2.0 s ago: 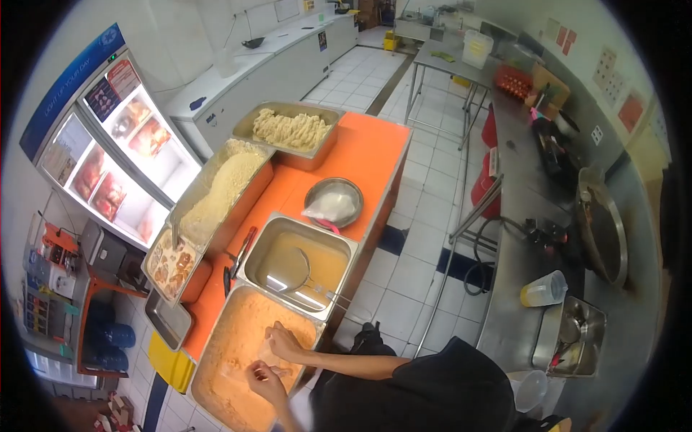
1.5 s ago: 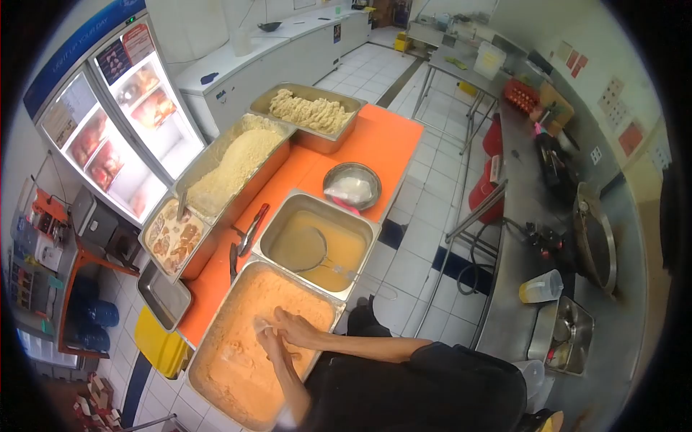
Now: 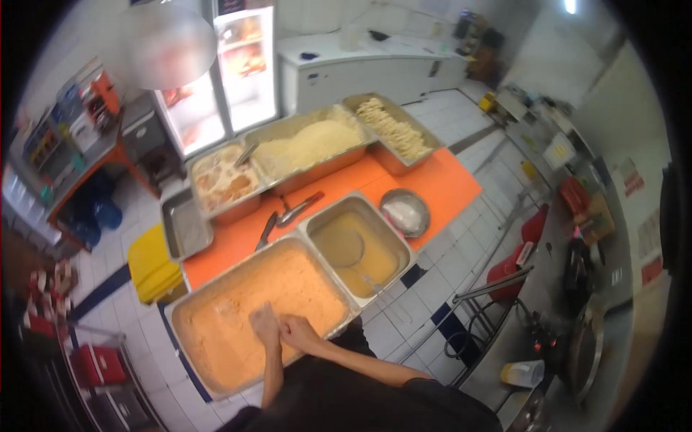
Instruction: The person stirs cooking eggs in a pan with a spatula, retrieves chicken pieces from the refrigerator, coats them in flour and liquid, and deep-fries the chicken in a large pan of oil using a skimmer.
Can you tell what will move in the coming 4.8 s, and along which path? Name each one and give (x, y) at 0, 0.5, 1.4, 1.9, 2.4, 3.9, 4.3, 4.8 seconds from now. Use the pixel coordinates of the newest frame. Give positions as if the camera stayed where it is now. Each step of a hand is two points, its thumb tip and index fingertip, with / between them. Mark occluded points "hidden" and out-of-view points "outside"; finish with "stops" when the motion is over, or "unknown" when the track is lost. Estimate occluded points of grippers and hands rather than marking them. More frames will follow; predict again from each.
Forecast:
left hand: (267, 304)/(268, 312) (265, 298)/(271, 300) (272, 321)/(275, 318) (272, 319)/(280, 316) (259, 309)/(247, 295) (248, 293)/(238, 284) (247, 293)/(245, 286) (259, 296)/(256, 287)
right hand: (285, 326)/(289, 327) (276, 328)/(282, 330) (280, 323)/(280, 319) (276, 310)/(279, 308) (269, 325)/(268, 316) (254, 317)/(260, 313) (260, 315)/(266, 317) (265, 327)/(258, 324)

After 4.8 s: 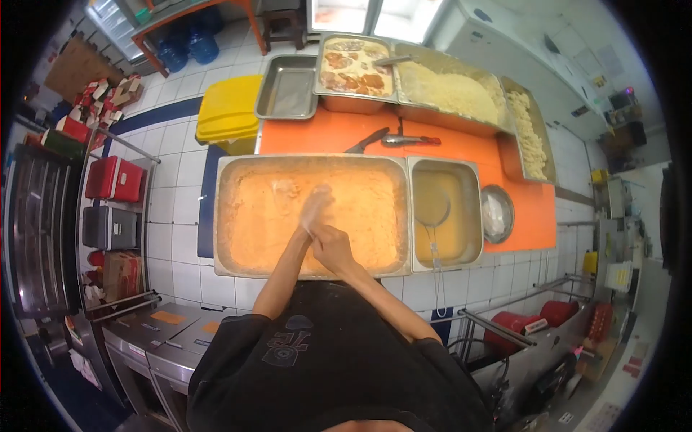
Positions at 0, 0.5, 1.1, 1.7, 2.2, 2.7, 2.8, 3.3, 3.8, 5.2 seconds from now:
chicken drumstick: (318, 235) (318, 235) hidden hidden hidden hidden hidden hidden hidden (376, 184)
left hand: (330, 198)/(331, 188) (384, 232)/(376, 216) (343, 235)/(331, 226) (364, 261)/(359, 252) (379, 248)/(381, 226) (370, 218)/(376, 209) (383, 232)/(388, 217) (366, 207)/(365, 196) (368, 205)/(368, 188) (376, 188)/(361, 174)
right hand: (321, 235)/(316, 228) (397, 253)/(399, 243) (400, 252)/(400, 244) (402, 254)/(402, 245) (403, 256)/(404, 246) (394, 252)/(397, 245) (393, 253)/(402, 247) (400, 260)/(406, 256) (398, 258)/(405, 254) (402, 256)/(405, 249)

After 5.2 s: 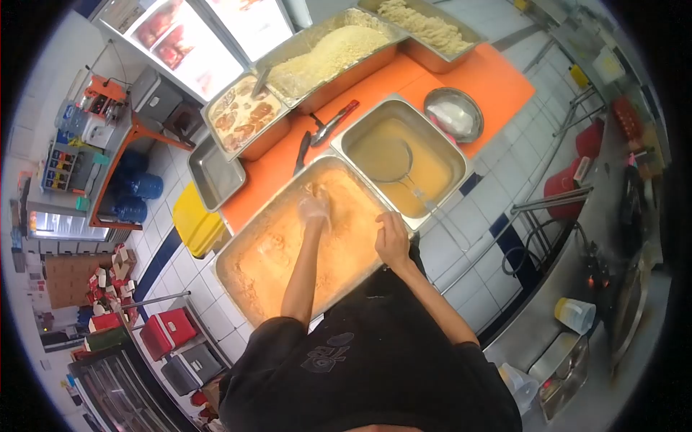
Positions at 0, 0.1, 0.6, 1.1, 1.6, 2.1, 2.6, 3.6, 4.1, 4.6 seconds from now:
chicken drumstick: (316, 191) (318, 195) (333, 217) (348, 240) (341, 223) (334, 207) (327, 192) (321, 197) (313, 212) (341, 200)
long-handled mesh strainer: (390, 162) (390, 162) (390, 162) (390, 162) (390, 162) (395, 167) (397, 161) (401, 141) (404, 159) (397, 159)
left hand: (329, 188)/(311, 187) (341, 190)/(321, 185) (367, 233)/(364, 221) (364, 244)/(359, 233) (362, 225)/(354, 207) (346, 210)/(336, 197) (336, 195)/(326, 192) (330, 195)/(320, 191) (321, 205)/(312, 203) (351, 202)/(341, 195)
right hand: (384, 228)/(381, 221) (384, 228)/(380, 220) (386, 227)/(381, 219) (416, 222)/(415, 212) (449, 222)/(451, 229) (429, 243)/(432, 242) (439, 247)/(443, 236) (435, 243)/(437, 231) (428, 261)/(425, 254) (421, 261)/(419, 254)

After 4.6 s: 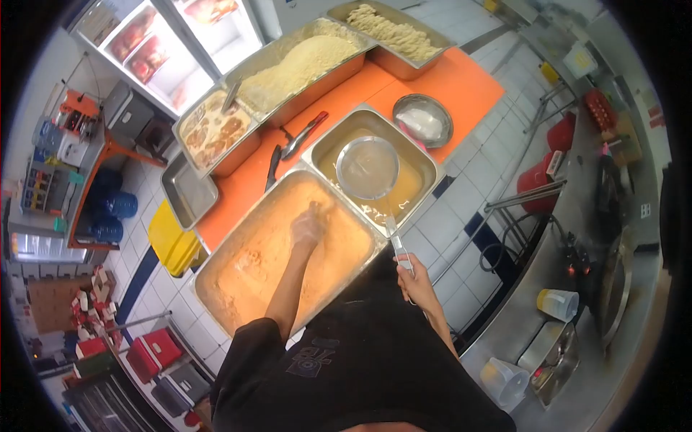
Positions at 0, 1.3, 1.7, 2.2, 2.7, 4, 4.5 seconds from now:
chicken drumstick: (315, 212) (371, 156) (320, 192) (300, 223) (293, 225) hidden hidden
long-handled mesh strainer: (368, 170) (369, 171) (335, 192) (358, 153) (357, 157) (364, 166) (378, 166)
left hand: (324, 215)/(315, 208) (321, 255)/(318, 250) (326, 268)/(314, 268) (345, 231)/(337, 234) (306, 215)/(281, 217) (317, 217)/(317, 208) (314, 213)/(302, 203)
right hand: (398, 269)/(395, 262) (402, 267)/(398, 270) (420, 281)/(418, 270) (411, 261)/(409, 253) (406, 255)/(404, 248) (404, 258)/(402, 254) (411, 261)/(408, 255)

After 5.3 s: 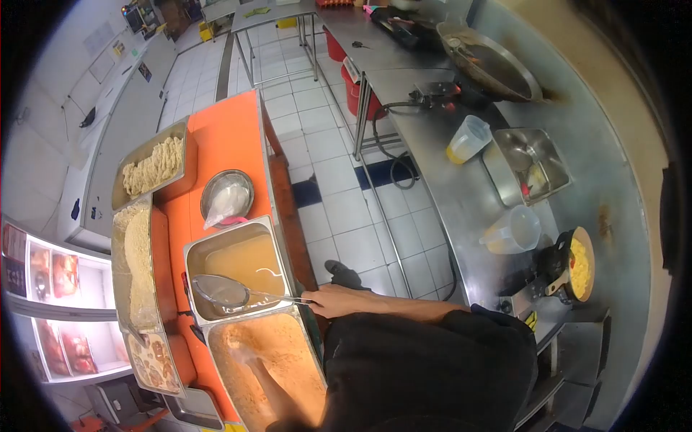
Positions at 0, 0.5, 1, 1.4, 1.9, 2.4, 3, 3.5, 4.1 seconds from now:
chicken drumstick: hidden hidden (260, 330) (261, 334) (262, 339) (245, 336) (242, 329) (242, 331) (256, 350)
long-handled mesh strainer: (222, 291) (218, 293) (217, 292) (217, 289) (219, 286) (213, 297) (213, 306) (214, 298) (215, 295)
left hand: (246, 338)/(231, 340) (259, 326)/(247, 326) (251, 324)/(242, 335) (275, 333)/(257, 330) (260, 336)/(246, 338) (243, 343)/(232, 344) (242, 340)/(233, 345) (237, 338)/(229, 347) (250, 366)/(253, 374)

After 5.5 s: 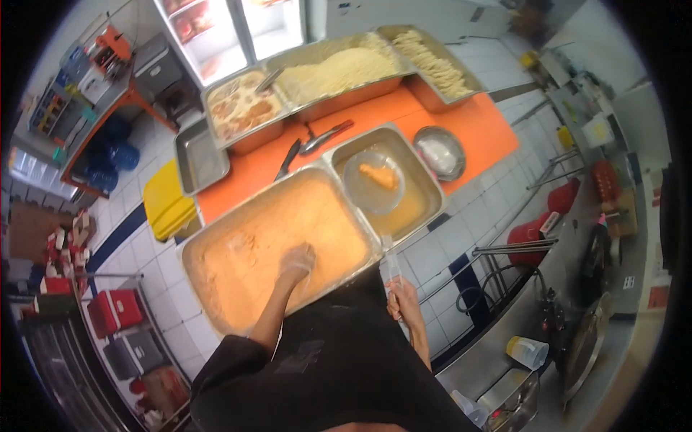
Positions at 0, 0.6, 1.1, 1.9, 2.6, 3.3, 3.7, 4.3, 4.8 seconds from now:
chicken drumstick: (378, 175) (315, 222) (316, 223) (317, 225) (314, 232) (311, 238) (318, 231) (322, 226) (321, 218)
long-handled mesh strainer: (374, 185) (345, 179) (376, 168) (383, 180) stops
left hand: (314, 249)/(309, 252) (334, 268)/(329, 273) (313, 214)/(306, 217) (323, 224)/(311, 212) (337, 255)/(338, 239) (293, 229)/(284, 224) (324, 226)/(320, 226) (332, 231)/(319, 216) (334, 225)/(325, 212)
right hand: (392, 283)/(387, 286) (395, 288)/(394, 276) (399, 278)/(395, 267) (399, 254)/(395, 253) (439, 257)/(430, 258) (426, 289)/(421, 289) (428, 279)/(423, 280) (425, 276)/(420, 277) (424, 272)/(420, 273)

